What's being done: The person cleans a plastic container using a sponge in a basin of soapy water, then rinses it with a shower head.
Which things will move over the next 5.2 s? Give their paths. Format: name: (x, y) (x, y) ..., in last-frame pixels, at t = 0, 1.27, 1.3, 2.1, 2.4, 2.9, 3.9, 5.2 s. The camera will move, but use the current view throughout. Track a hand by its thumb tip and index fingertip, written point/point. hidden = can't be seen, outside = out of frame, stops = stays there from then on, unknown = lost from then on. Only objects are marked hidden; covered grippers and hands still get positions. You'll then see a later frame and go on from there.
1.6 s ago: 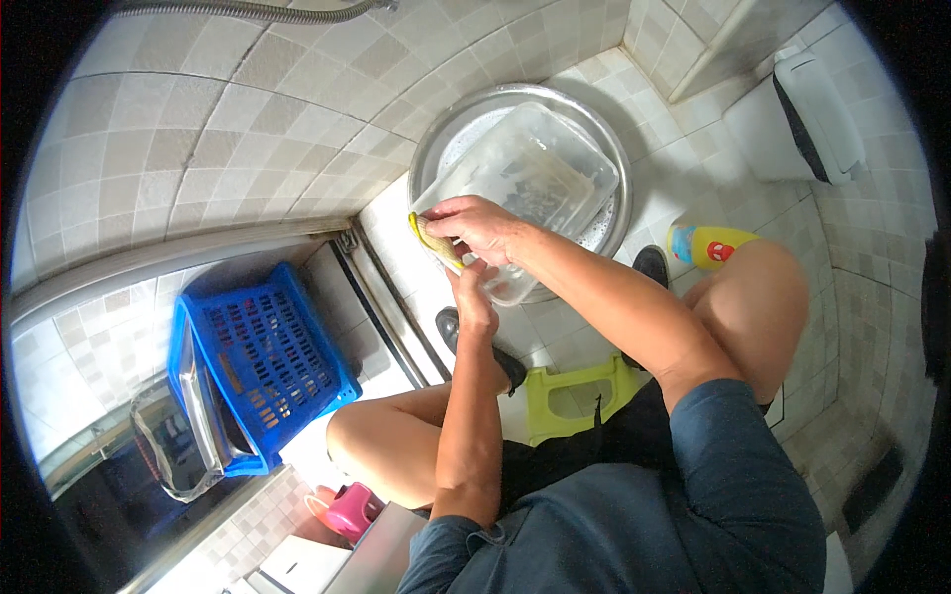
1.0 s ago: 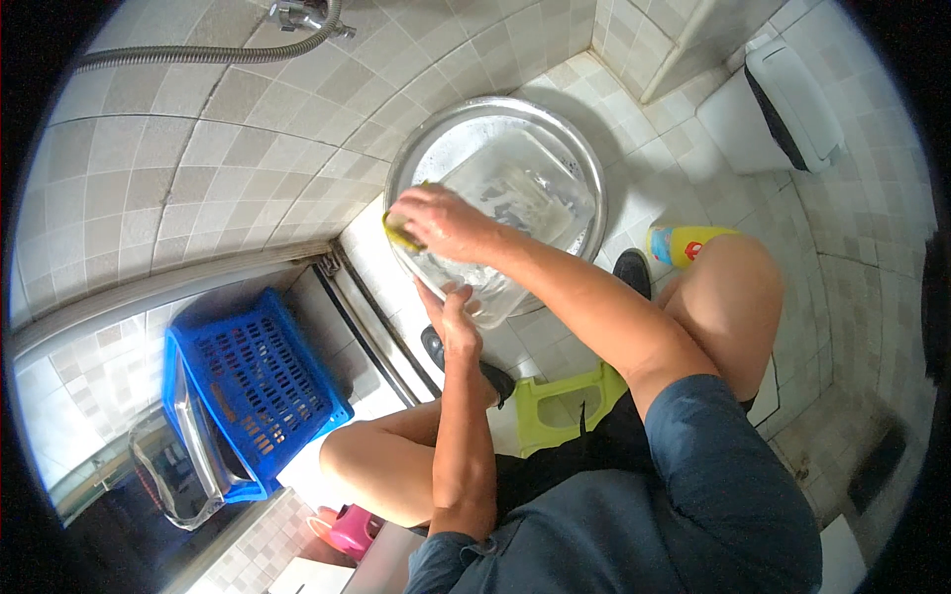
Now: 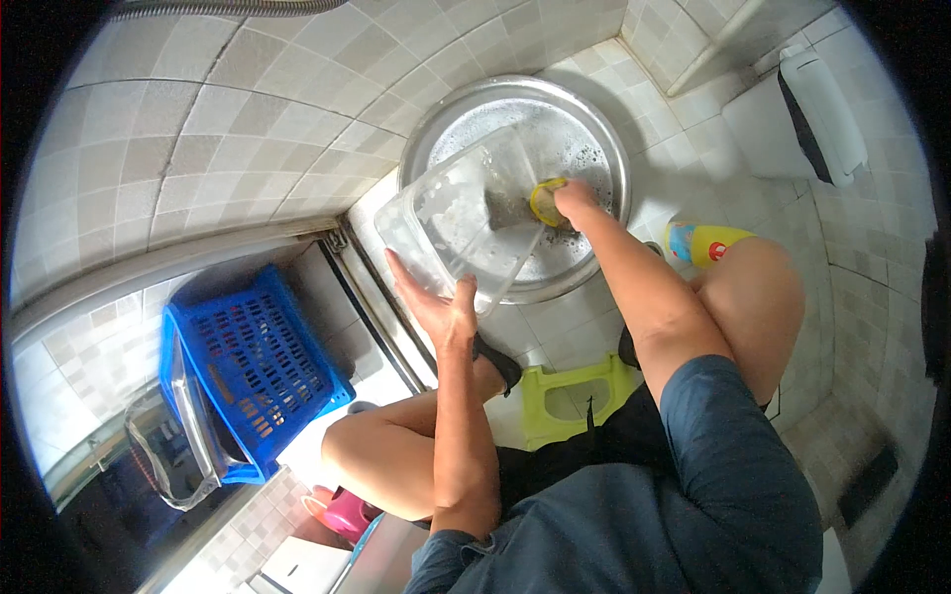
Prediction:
clear plastic container: (464, 226) (466, 218) (474, 214) (491, 210) (498, 208) (472, 229) (455, 212) (440, 215)
yellow-edged scrubbing sponge: (548, 202) (485, 163) (489, 156) (513, 149) (409, 215) (508, 179) (502, 212) hidden
left hand: (464, 281)/(383, 255) (451, 290)/(385, 256) (453, 287)/(387, 253) (457, 290)/(399, 249) (455, 284)/(408, 246) (457, 290)/(394, 250) (447, 280)/(375, 252) (434, 263)/(361, 237)
right hand: (553, 189)/(558, 189) (481, 196)/(490, 167) (476, 192)/(486, 163) (484, 189)/(476, 154) (437, 226)/(412, 212) (512, 196)/(505, 175) (497, 234)/(495, 232) (532, 229)/(532, 224)

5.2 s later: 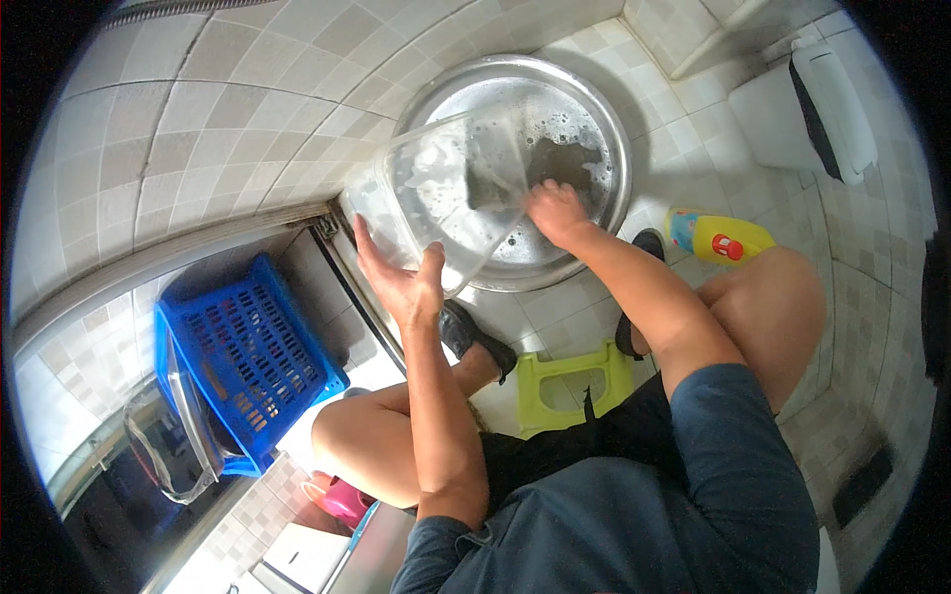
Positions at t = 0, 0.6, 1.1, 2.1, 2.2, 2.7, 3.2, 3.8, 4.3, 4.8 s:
clear plastic container: (438, 198) (439, 212) (444, 213) (407, 195) (401, 201) (413, 197) (459, 187) (481, 184) (450, 178) (447, 186)
yellow-edged scrubbing sponge: hidden (483, 135) (486, 193) (539, 202) (522, 171) (484, 124) (523, 94) (530, 82) (487, 152) (512, 195)
left hand: (431, 248)/(355, 220) (425, 257)/(350, 223) (429, 268)/(352, 222) (361, 269)/(379, 246) (354, 280)/(376, 250) (385, 279)/(405, 248) (428, 283)/(442, 259) (472, 280)/(486, 264) (456, 269)/(465, 266) (409, 275)/(391, 248)
right hand: (536, 211)/(536, 206) (503, 152)/(498, 138) (514, 226)/(496, 220) (544, 190)/(541, 189) (524, 160)/(519, 159) (482, 145)/(491, 124) (521, 101)/(515, 98) (524, 99)/(527, 77) (465, 193)/(487, 153) (544, 160)/(539, 158)

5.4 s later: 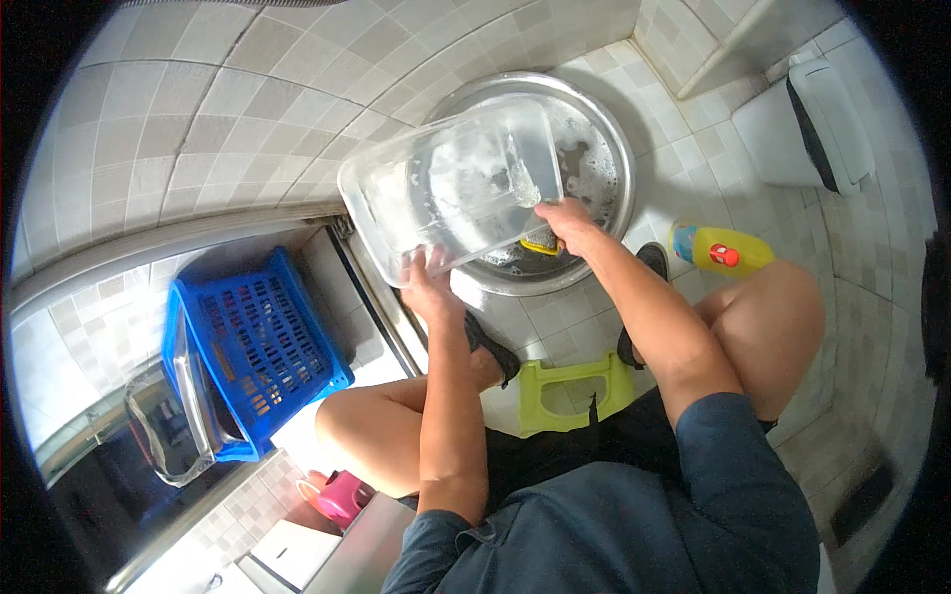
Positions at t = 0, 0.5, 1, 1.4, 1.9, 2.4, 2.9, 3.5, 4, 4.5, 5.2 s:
clear plastic container: (450, 189) (420, 216) (428, 217) (417, 226) (432, 213) (454, 212) (417, 217) (450, 212) (458, 210) (460, 215) (478, 199)
yellow-edged scrubbing sponge: (541, 239) (516, 222) (530, 255) (536, 209) (518, 216) (545, 140) (528, 242) (535, 167) (493, 143) (514, 165) (491, 236)
left hand: (421, 255)/(411, 249) (456, 264)/(457, 250) (450, 261)/(440, 250) (446, 264)/(439, 258) (458, 264)/(452, 250) (464, 265)/(451, 253) (441, 265)/(430, 256) (444, 264)/(426, 247) (447, 265)/(434, 243) (439, 251)/(440, 245) (460, 233)/(460, 239)
right hand: (533, 206)/(536, 217) (521, 179)/(492, 194) (510, 221)/(533, 227) (548, 188)/(541, 184) (532, 159)/(499, 184) (534, 154)/(531, 151) (518, 208)/(518, 217) (538, 163)/(531, 158) (506, 152)/(499, 150) (518, 172)/(509, 180) (510, 176)/(484, 187)

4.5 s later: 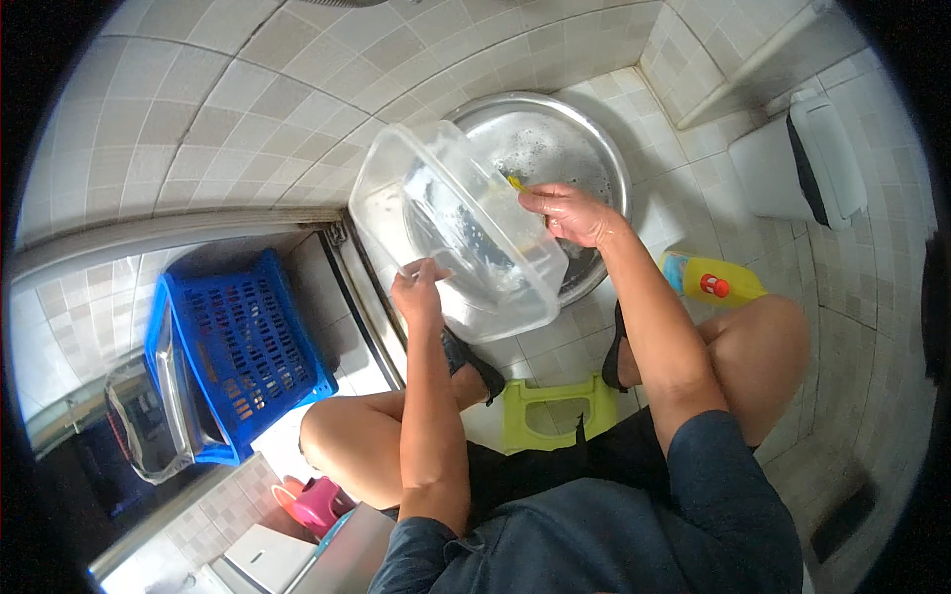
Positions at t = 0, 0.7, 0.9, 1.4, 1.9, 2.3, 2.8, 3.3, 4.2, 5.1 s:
clear plastic container: (458, 232) (477, 218) (439, 213) (522, 249) (458, 214) (492, 233) (461, 225) (458, 215) (530, 253) (422, 228)
yellow-edged scrubbing sponge: (517, 187) (489, 255) (502, 228) (535, 158) (501, 256) (536, 191) (518, 239) (508, 255) (502, 224) (528, 265)
left hand: (435, 267)/(436, 260) (457, 250)/(456, 256) (422, 247)/(422, 252) (484, 275)/(482, 278) (433, 244)/(431, 250) (447, 257)/(441, 264) (423, 253)/(416, 260) (424, 250)/(422, 257) (484, 267)/(480, 272) (404, 267)/(406, 274)
right hand: (521, 195)/(510, 201) (512, 198)/(484, 206) (520, 196)/(486, 217) (555, 138)/(516, 154) (528, 201)/(491, 220) (543, 172)/(540, 175) (533, 193)/(525, 213) (545, 192)/(508, 226) (558, 179)/(513, 205) (521, 218)/(522, 236)

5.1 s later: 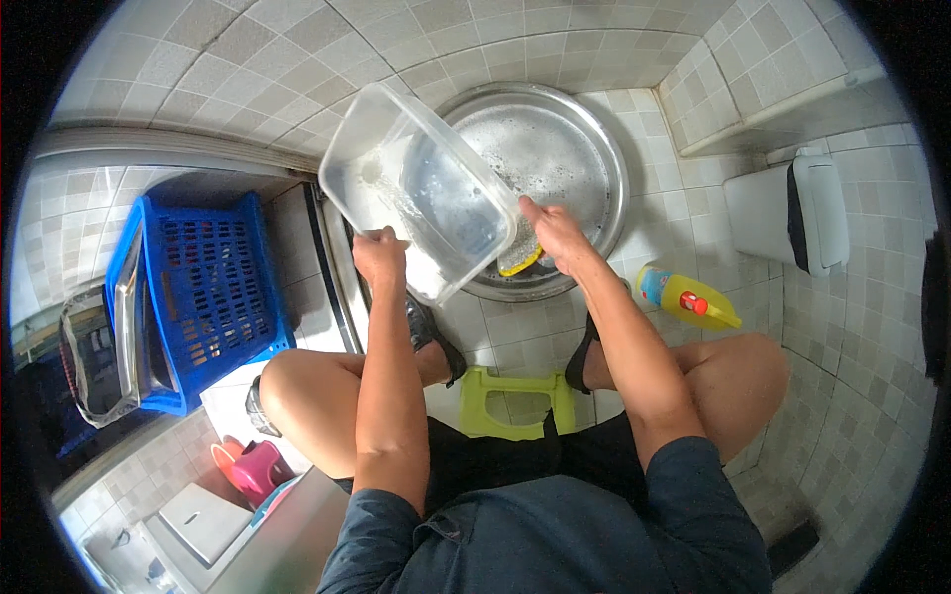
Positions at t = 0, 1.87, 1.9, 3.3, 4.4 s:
clear plastic container: (419, 193) (499, 213) (504, 213) (493, 178) (513, 225)
yellow-edged scrubbing sponge: (519, 249) (477, 229) (469, 219) (532, 212) hidden
left hand: (393, 228)/(392, 236) (439, 232)/(440, 227) (444, 235)/(444, 229) (436, 229)/(427, 205) (451, 245)/(447, 227)
right hand: (522, 202)/(518, 220) (466, 261)/(458, 232) (467, 252)/(457, 223) (515, 253)/(517, 243) (578, 247)/(580, 238)

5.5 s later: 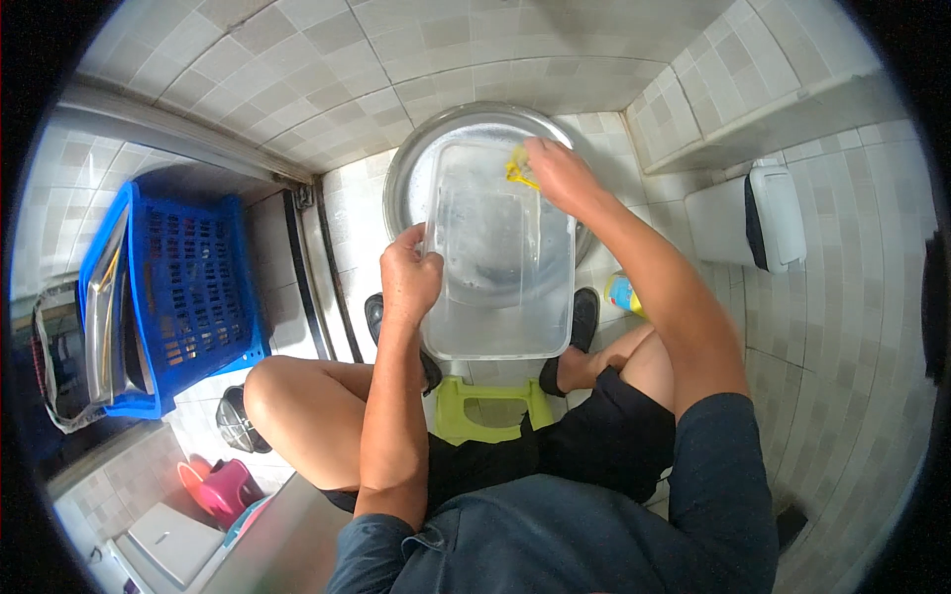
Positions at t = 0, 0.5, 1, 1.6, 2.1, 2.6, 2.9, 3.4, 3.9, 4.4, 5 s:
clear plastic container: (498, 249) (506, 244) (523, 244) (508, 233) (488, 226) (499, 237) (500, 246) (474, 231) (521, 245) (447, 216) (465, 174)
yellow-edged scrubbing sponge: (522, 168) (498, 170) (513, 164) (457, 225) (511, 297) (504, 239) (499, 204) (493, 281) (632, 153) (627, 137) (602, 77)
left hand: (431, 256)/(430, 228) (440, 254)/(431, 228) (470, 261)/(458, 230) (452, 257)/(445, 221) (433, 248)/(416, 219) (442, 256)/(427, 222) (441, 257)/(426, 222) (418, 244)/(403, 221) (459, 262)/(466, 262) (476, 266)/(499, 261) (420, 241)/(440, 220)
right hand: (539, 166)/(533, 153) (511, 160)/(513, 152) (514, 162)/(518, 165) (460, 236)/(457, 219) (523, 303)/(518, 301) (510, 216)/(509, 208) (512, 199)/(511, 190) (517, 280)/(511, 275) (636, 154)/(622, 125) (614, 111)/(614, 113) (584, 53)/(570, 40)

